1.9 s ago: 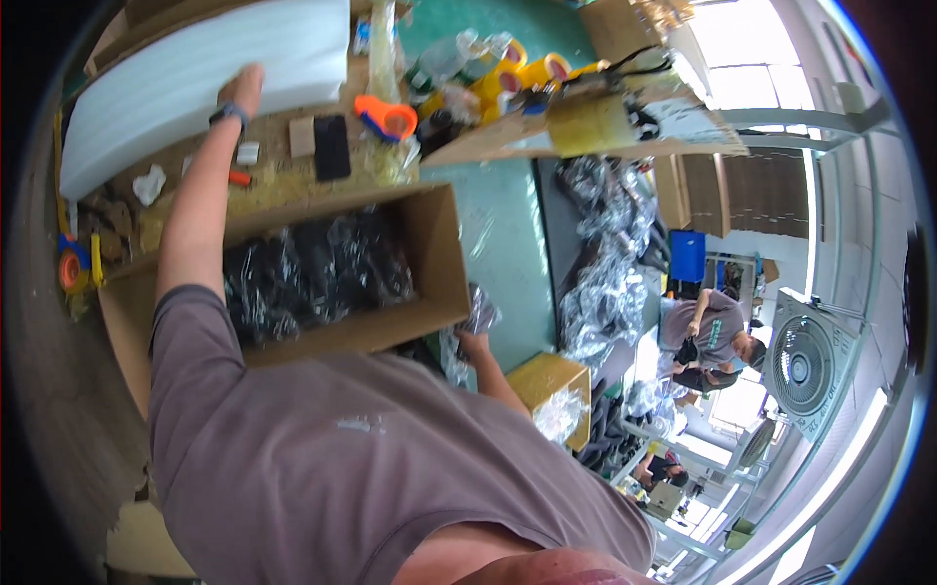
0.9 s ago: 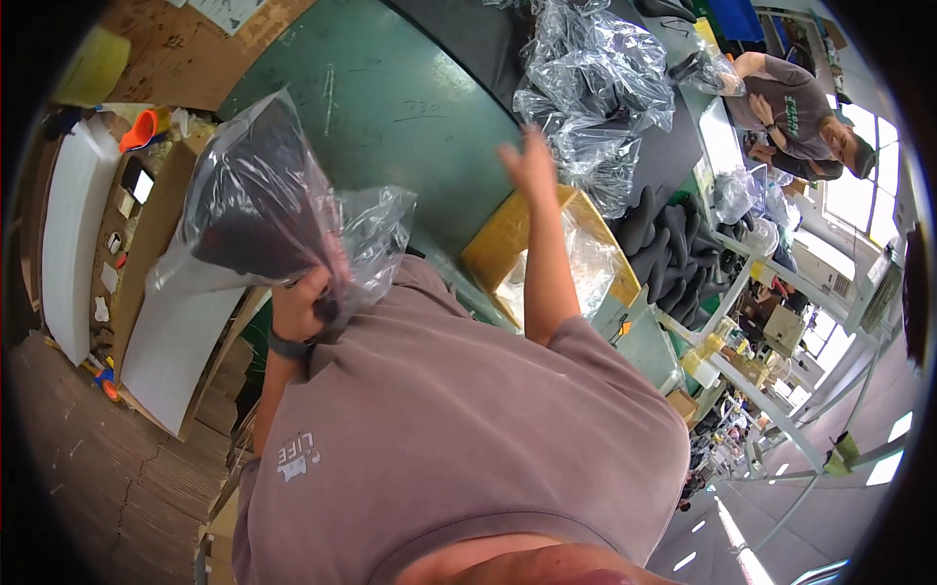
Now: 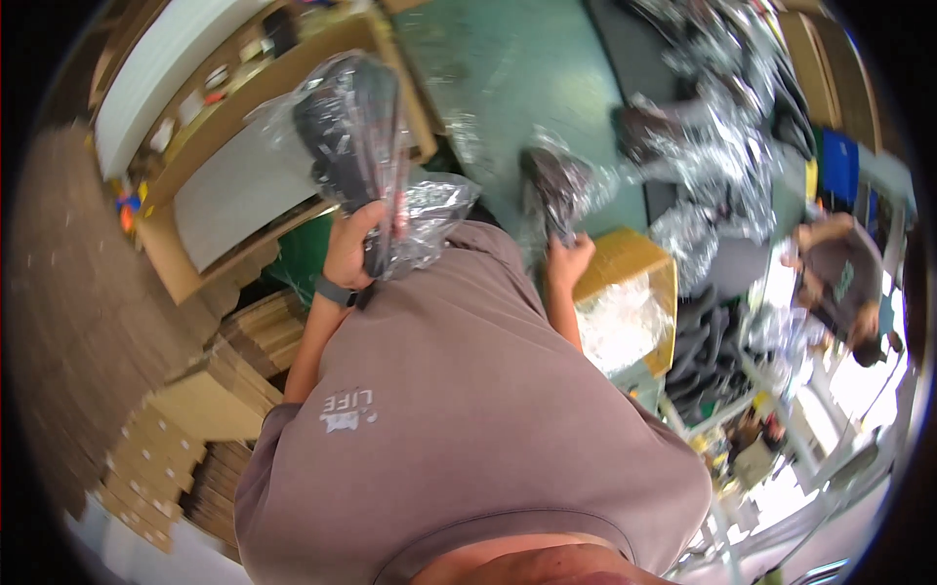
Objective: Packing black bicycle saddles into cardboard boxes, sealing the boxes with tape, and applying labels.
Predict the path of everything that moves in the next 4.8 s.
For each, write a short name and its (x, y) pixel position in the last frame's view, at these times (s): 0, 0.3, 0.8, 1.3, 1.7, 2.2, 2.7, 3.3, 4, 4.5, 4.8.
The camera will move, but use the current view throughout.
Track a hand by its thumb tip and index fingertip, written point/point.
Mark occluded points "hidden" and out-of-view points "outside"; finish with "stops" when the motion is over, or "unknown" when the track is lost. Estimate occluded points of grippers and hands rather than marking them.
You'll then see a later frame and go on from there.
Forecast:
black saddle in plastic bag: (356, 143) (283, 137) (237, 226) (229, 195) (210, 225) hidden hidden (217, 220) stops
black saddle in plastic bag: (559, 183) (555, 167) (285, 161) (244, 183) (218, 190) (228, 184) stops
black saddle in plastic bag: hidden hidden hidden hidden (630, 134) (655, 133) (542, 157) (518, 175) (258, 176) (294, 192) (280, 179)
black saddle in plastic bag: hidden hidden hidden hidden hidden hidden (722, 135) (601, 148) (498, 70) (314, 126) (323, 145)
left hand: (374, 203)/(398, 195) (244, 219)/(226, 194) (195, 216)/(199, 212) (214, 224)/(214, 208) (269, 200)/(249, 166) (465, 159)/(488, 121) (498, 170)/(538, 122) (473, 215)/(472, 142) (242, 196)/(263, 199) (279, 154)/(277, 143) (258, 167)/(251, 153)
right hand: (555, 234)/(575, 237) (552, 179)/(548, 184) (286, 199)/(309, 163) (254, 230)/(257, 196) (435, 101)/(445, 86) (631, 129)/(629, 135) (717, 146)/(728, 149) (558, 181)/(575, 167) (474, 152)/(475, 128) (308, 149)/(319, 145) (330, 190)/(336, 178)

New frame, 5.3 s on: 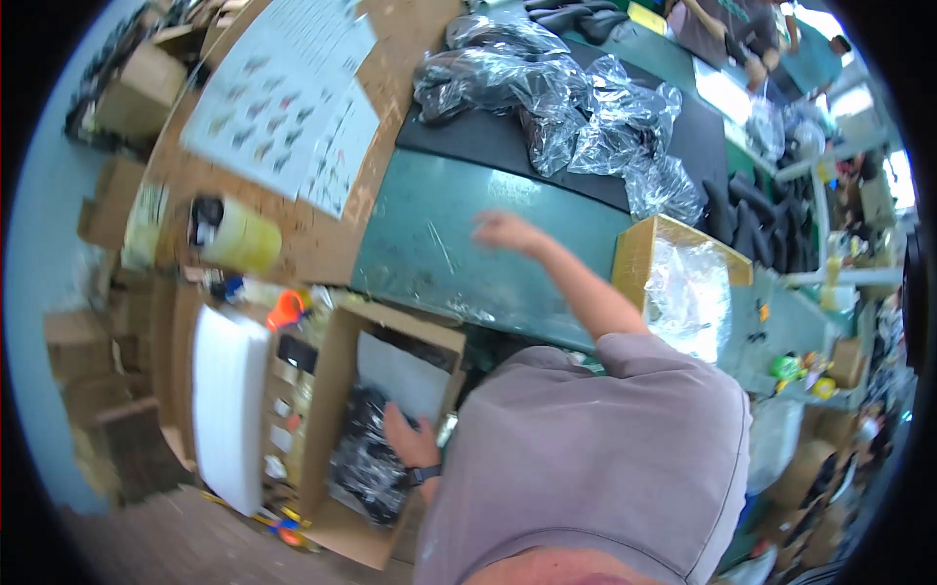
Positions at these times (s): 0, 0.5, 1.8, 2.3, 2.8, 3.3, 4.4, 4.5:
black saddle in plastic bag: (552, 135) (568, 116) (423, 334) (335, 415) (410, 382) (387, 408) (399, 369) (394, 367)
black saddle in plastic bag: hidden hidden (535, 274) (559, 288) (435, 370) (387, 363) (401, 346) (399, 344)
black saddle in plastic bag: hidden hidden hidden (523, 170) (523, 170) (523, 170) (526, 145) (523, 143)
left hand: (423, 416)/(393, 404) (496, 287)/(476, 269) (439, 404)/(446, 384) (376, 442)/(366, 427) (416, 359)/(402, 345) (408, 393)/(398, 382) (427, 352)/(410, 345) (425, 352)/(406, 347)
right hand: (477, 236)/(473, 226) (529, 148)/(557, 144) (541, 286)/(507, 258) (578, 294)/(571, 297) (467, 369)/(474, 353) (402, 357)/(407, 354) (517, 150)/(544, 118) (514, 151)/(539, 124)

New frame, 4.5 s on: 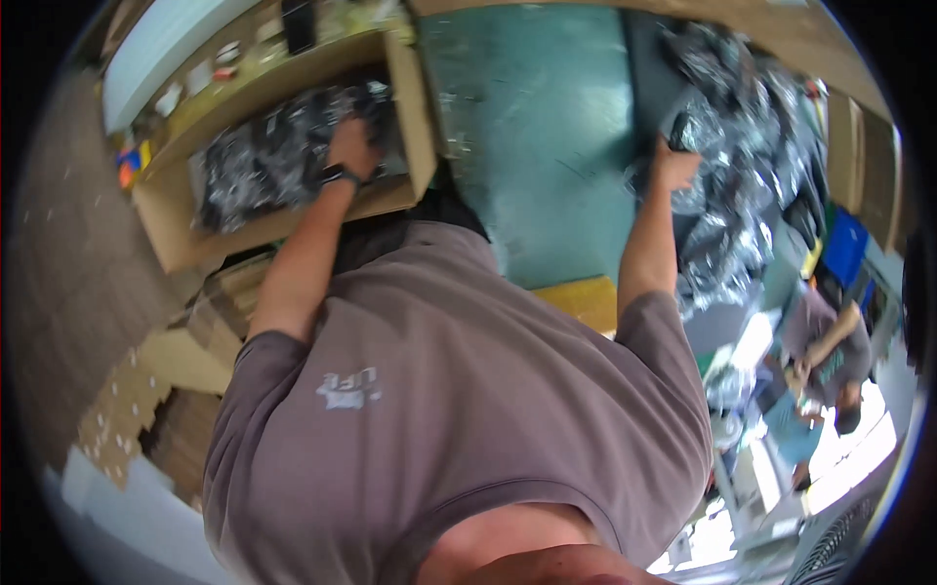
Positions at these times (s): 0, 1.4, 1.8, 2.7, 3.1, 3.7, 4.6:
long cardboard box: (290, 154) (290, 154) (290, 154) (282, 163) (276, 162) (270, 155) (288, 129)
black saddle in plastic bag: (337, 135) (273, 176) (282, 170) (262, 164) (262, 164) (262, 164) hidden
black saddle in plastic bag: (366, 117) (300, 137) (306, 136) (290, 133) (290, 133) (290, 133) hidden
black saddle in plastic bag: (671, 149) (290, 154) (301, 144) (192, 185) (192, 185) hidden hidden
left hand: (377, 143)/(369, 120) (321, 145)/(298, 112) (322, 149)/(296, 123) (236, 161)/(217, 151) (208, 186)/(198, 186) (164, 197)/(156, 201) (221, 187)/(205, 174)
right hand: (653, 132)/(692, 154) (355, 117)/(372, 85) (348, 121)/(354, 89) (386, 75)/(417, 70) (366, 112)/(405, 79) (350, 125)/(387, 85) (365, 217)/(376, 187)

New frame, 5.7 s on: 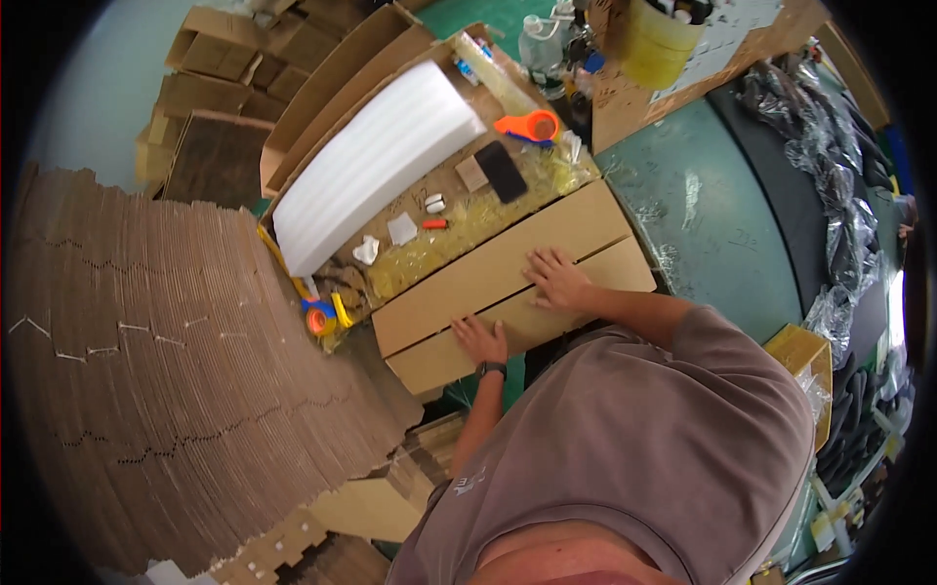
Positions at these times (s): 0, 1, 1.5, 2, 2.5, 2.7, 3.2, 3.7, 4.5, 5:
long cardboard box: (512, 290) (519, 296) (521, 334) (530, 320) (537, 309) (525, 296) (498, 298) (504, 313) stops
orange and blue tape dispenser: (529, 127) (554, 305) (466, 273) (503, 349) (572, 378) (620, 344) (626, 351) (470, 424) (399, 376) (390, 372)
left hand: (498, 321)/(462, 314) (478, 316)/(449, 264) (489, 354)/(456, 311) (484, 343)/(448, 300) (486, 340)/(452, 296) (482, 346)/(454, 317) (505, 373)/(479, 351) (424, 421)/(440, 390) (372, 357)/(374, 351) (373, 334)/(387, 336)
right hand: (539, 300)/(531, 269) (563, 299)/(573, 281) (443, 268)/(459, 258) (505, 357)/(512, 337) (563, 371)/(579, 355) (606, 331)/(646, 301) (620, 339)/(636, 306) (495, 447)/(470, 431) (413, 381)/(404, 368) (403, 384)/(402, 372)

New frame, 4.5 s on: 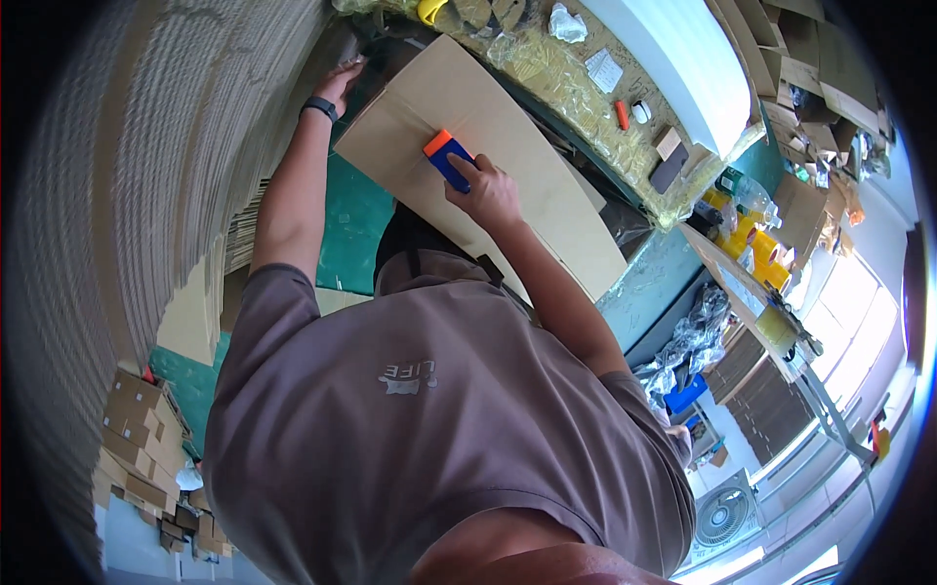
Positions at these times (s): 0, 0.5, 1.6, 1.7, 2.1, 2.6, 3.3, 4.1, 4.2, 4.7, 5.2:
long cardboard box: (483, 168) (505, 184) (503, 212) (504, 211) (499, 199) (497, 185) (481, 180) (542, 194) stops
orange and blue tape dispenser: (449, 158) (463, 152) (610, 329) (596, 309) (614, 313) (697, 213) (692, 205) stops
white label: (603, 70) (603, 70) (603, 70) (603, 70) (603, 70) (603, 70) (614, 71) (553, 249) (552, 287) (560, 348) (561, 362)
left hand: (364, 58)/(371, 54) (431, 54)/(408, 60) (570, 242)/(567, 218) (571, 241)/(568, 217) (575, 245)/(572, 219) (547, 204)/(539, 169) (431, 52)/(405, 49) (568, 251)/(565, 249) (571, 289)/(566, 281) (571, 360)/(569, 352) (571, 369)/(574, 360)
right hand: (457, 183)/(461, 156) (461, 183)/(468, 164) (604, 340)/(606, 325) (592, 322)/(594, 308) (614, 305)/(617, 298) (680, 218)/(698, 206) (616, 85)/(629, 80) (565, 275)/(567, 271) (575, 309)/(570, 304) (565, 366)/(565, 361) (566, 381)/(565, 377)

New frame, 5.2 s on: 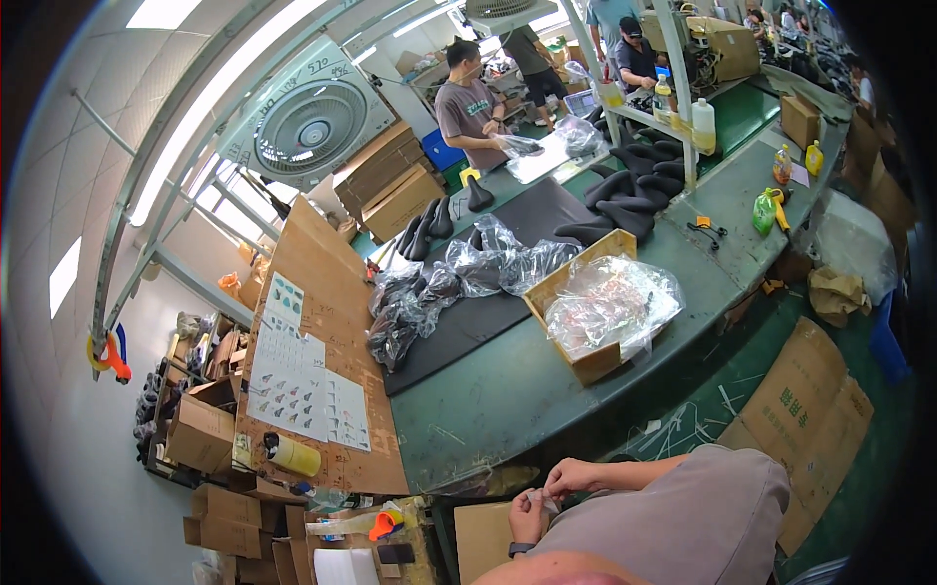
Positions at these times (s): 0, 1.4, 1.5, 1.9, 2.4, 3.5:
long cardboard box: (490, 541) (490, 541) (490, 541) (490, 541) (483, 560) (480, 565)
white label: (546, 502) (479, 562) (468, 555) (479, 513) (477, 505) (463, 506)
yellow label backing paper: hidden (491, 515) (507, 504) (515, 515) hidden hidden
left hand: (538, 492)/(534, 488) (481, 570)/(482, 569) (471, 564)/(471, 562) (484, 532)/(478, 526) (517, 548)/(497, 541) (528, 552)/(511, 549)
right hand: (546, 492)/(546, 495) (494, 501)/(496, 498) (500, 494)/(499, 488) (482, 520)/(491, 524) (475, 503)/(482, 503) (467, 518)/(463, 500)

